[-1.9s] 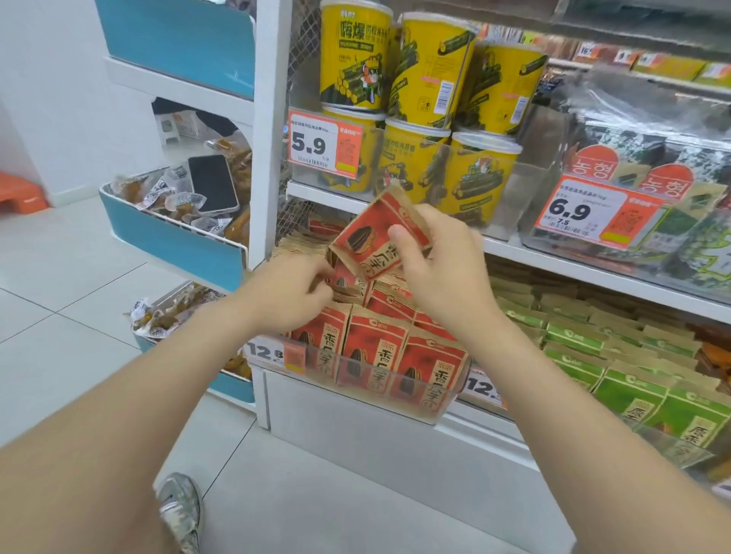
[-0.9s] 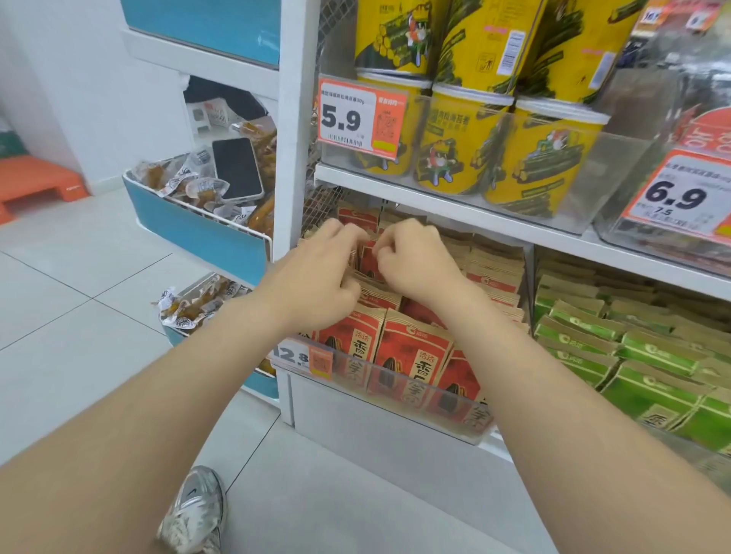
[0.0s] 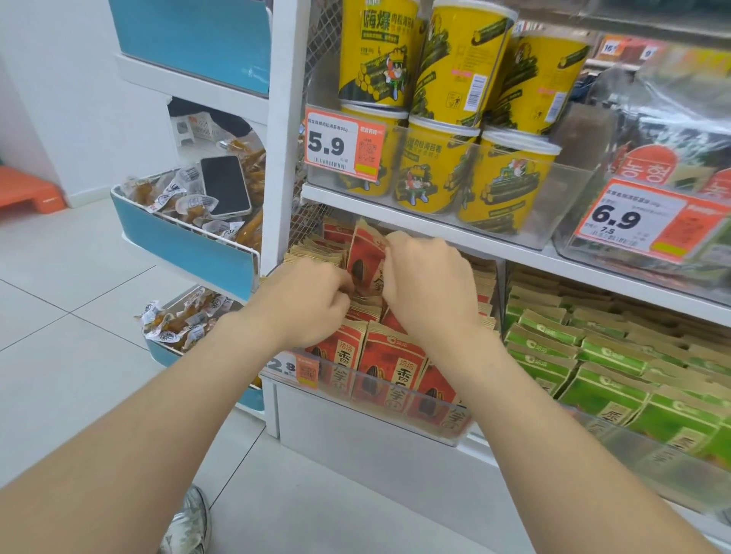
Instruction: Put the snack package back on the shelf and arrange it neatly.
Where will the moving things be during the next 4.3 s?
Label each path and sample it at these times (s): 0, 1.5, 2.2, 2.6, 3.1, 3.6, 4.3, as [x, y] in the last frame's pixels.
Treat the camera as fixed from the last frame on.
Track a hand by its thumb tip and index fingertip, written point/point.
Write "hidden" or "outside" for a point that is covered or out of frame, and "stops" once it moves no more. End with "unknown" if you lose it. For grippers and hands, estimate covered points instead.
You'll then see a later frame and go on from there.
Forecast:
red sunflower seed packet: [368, 256] [428, 362] [412, 320] [462, 268] [439, 272] [436, 269] [437, 289]
left hand: [340, 288]/[350, 298] [436, 289]/[438, 313] [393, 262]/[406, 276] [445, 313]/[461, 269] [422, 340]/[451, 264] [408, 336]/[429, 267] [422, 292]/[432, 304]
right hand: [402, 258]/[398, 263] [457, 296]/[438, 297] [397, 354]/[431, 325] [457, 282]/[468, 307] [434, 305]/[439, 314] [440, 301]/[429, 322] [410, 319]/[451, 309]

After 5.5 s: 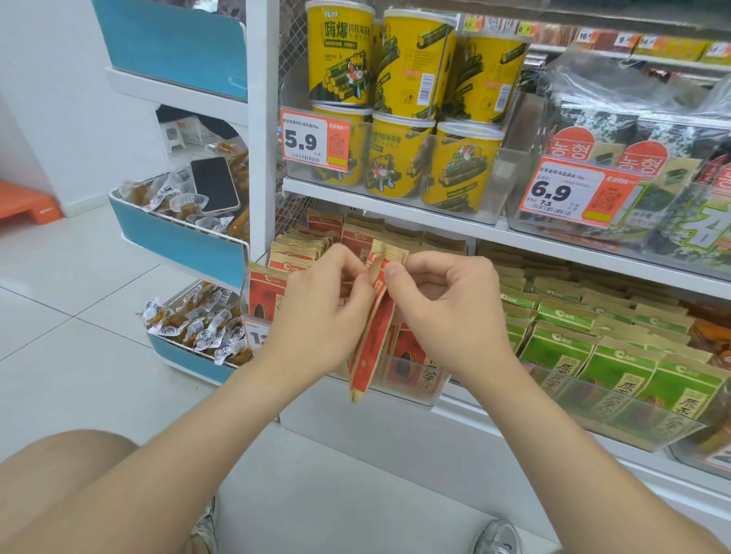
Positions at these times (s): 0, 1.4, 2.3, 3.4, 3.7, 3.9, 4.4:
red sunflower seed packet: [376, 318] [370, 280] [398, 240] [377, 315] [379, 314] [372, 298] [404, 248]
left hand: [366, 272]/[365, 282] [360, 268]/[357, 286] [358, 266]/[355, 250] [376, 279]/[388, 283] [379, 276]/[390, 281] [365, 261]/[377, 267] [390, 291]/[395, 253]
right hand: [392, 265]/[391, 291] [384, 298]/[378, 288] [397, 280]/[397, 259] [402, 265]/[392, 276] [399, 265]/[392, 273] [371, 294]/[380, 286] [404, 250]/[411, 271]

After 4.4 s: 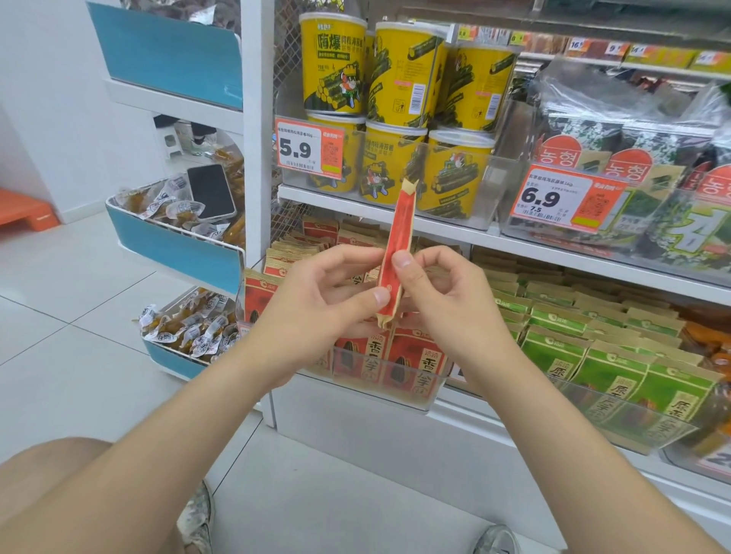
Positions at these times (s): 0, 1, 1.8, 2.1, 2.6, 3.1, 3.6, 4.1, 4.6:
red sunflower seed packet: [396, 254] [382, 252] [367, 273] [380, 293] [398, 274] [392, 273] [417, 227] [339, 251] [333, 270]
left hand: [383, 296]/[387, 259] [359, 310]/[379, 254] [361, 274]/[353, 271] [359, 289]/[378, 277] [372, 288]/[352, 285] [365, 295]/[356, 277] [309, 252]/[318, 248] [317, 280]/[323, 282] [323, 270]/[321, 277]
right hand: [395, 256]/[404, 277] [377, 307]/[381, 323] [345, 328]/[405, 263] [394, 270]/[414, 256] [418, 255]/[442, 245] [413, 252]/[426, 241] [431, 227]/[438, 224] [353, 244]/[349, 232] [348, 255]/[350, 280]

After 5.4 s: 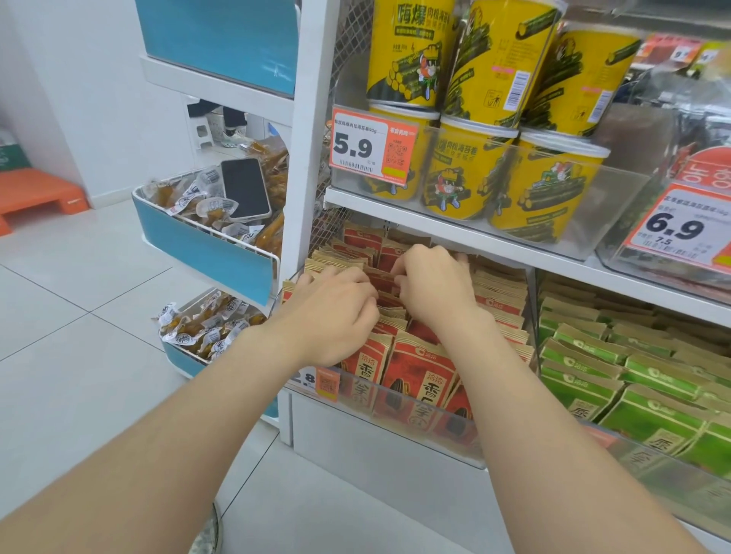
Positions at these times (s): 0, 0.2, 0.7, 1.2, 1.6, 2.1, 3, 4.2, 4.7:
red sunflower seed packet: [393, 256] [380, 270] [494, 247] [491, 331] [514, 348] [494, 353] [480, 361] [529, 291] [536, 299]
left hand: [375, 295]/[376, 307] [376, 297]/[369, 319] [423, 260]/[422, 237] [488, 256]/[503, 250] [535, 281]/[526, 284] [505, 271]/[510, 291] [484, 288]/[498, 307] [522, 353]/[543, 273] [510, 366]/[536, 276]
right hand: [407, 278]/[396, 273] [406, 258]/[401, 262] [552, 210]/[548, 229] [525, 286]/[515, 268] [542, 289]/[525, 291] [525, 292]/[510, 295] [511, 298]/[495, 298] [535, 333]/[523, 354] [542, 335]/[537, 366]

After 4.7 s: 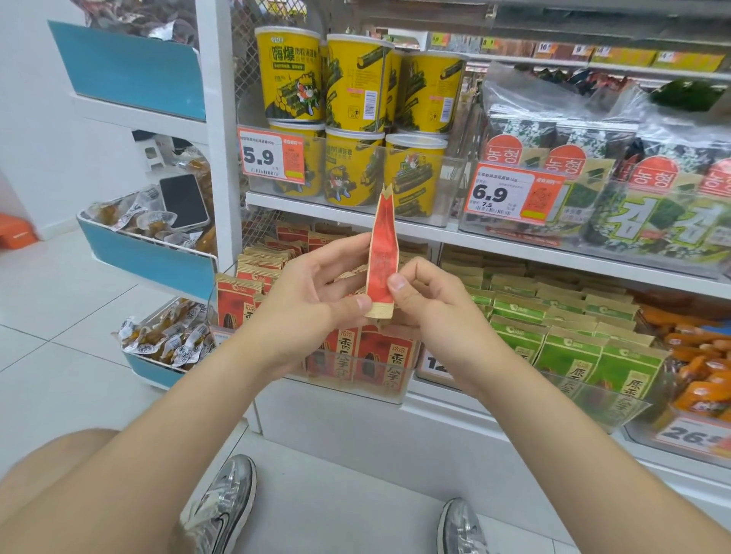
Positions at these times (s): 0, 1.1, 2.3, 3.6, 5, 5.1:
red sunflower seed packet: [383, 254] [366, 268] [363, 313] [385, 274] [369, 279] [364, 279]
left hand: [369, 303]/[378, 237] [350, 263]/[369, 246] [356, 264]/[345, 247] [372, 290]/[357, 264] [357, 273]/[386, 275] [353, 271]/[383, 281]
right hand: [391, 279]/[391, 302] [351, 312]/[398, 264] [381, 268]/[376, 283] [433, 249]/[412, 264] [387, 267]/[390, 247] [388, 271]/[387, 251]

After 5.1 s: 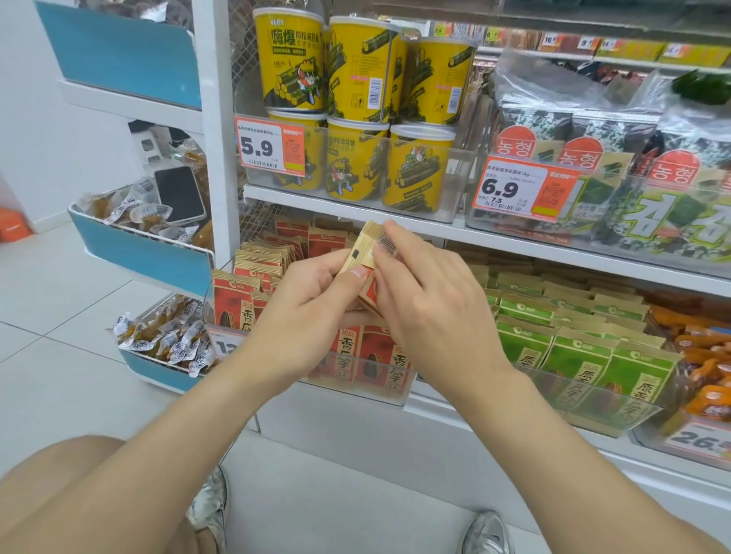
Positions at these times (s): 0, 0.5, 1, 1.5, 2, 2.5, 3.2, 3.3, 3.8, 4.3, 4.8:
red sunflower seed packet: [368, 278] [380, 289] [382, 293] [402, 317] [377, 302] [372, 296] [377, 274] [379, 278] [376, 267] [377, 260] [405, 261]
left hand: [357, 268]/[388, 279] [359, 277]/[393, 285] [366, 274]/[393, 284] [376, 273]/[398, 285] [369, 275]/[374, 262] [368, 278]/[370, 259] [370, 270]/[375, 254] [372, 271]/[377, 254] [370, 266]/[357, 236] [353, 266]/[340, 259] [377, 286]/[371, 279]
right hand: [393, 269]/[393, 247] [396, 260]/[391, 269] [393, 260]/[389, 281] [394, 249]/[390, 282] [382, 275]/[384, 281] [385, 269]/[381, 282] [389, 269]/[393, 279] [396, 268]/[395, 279] [367, 303]/[367, 248] [379, 282]/[397, 245] [398, 255]/[457, 205]

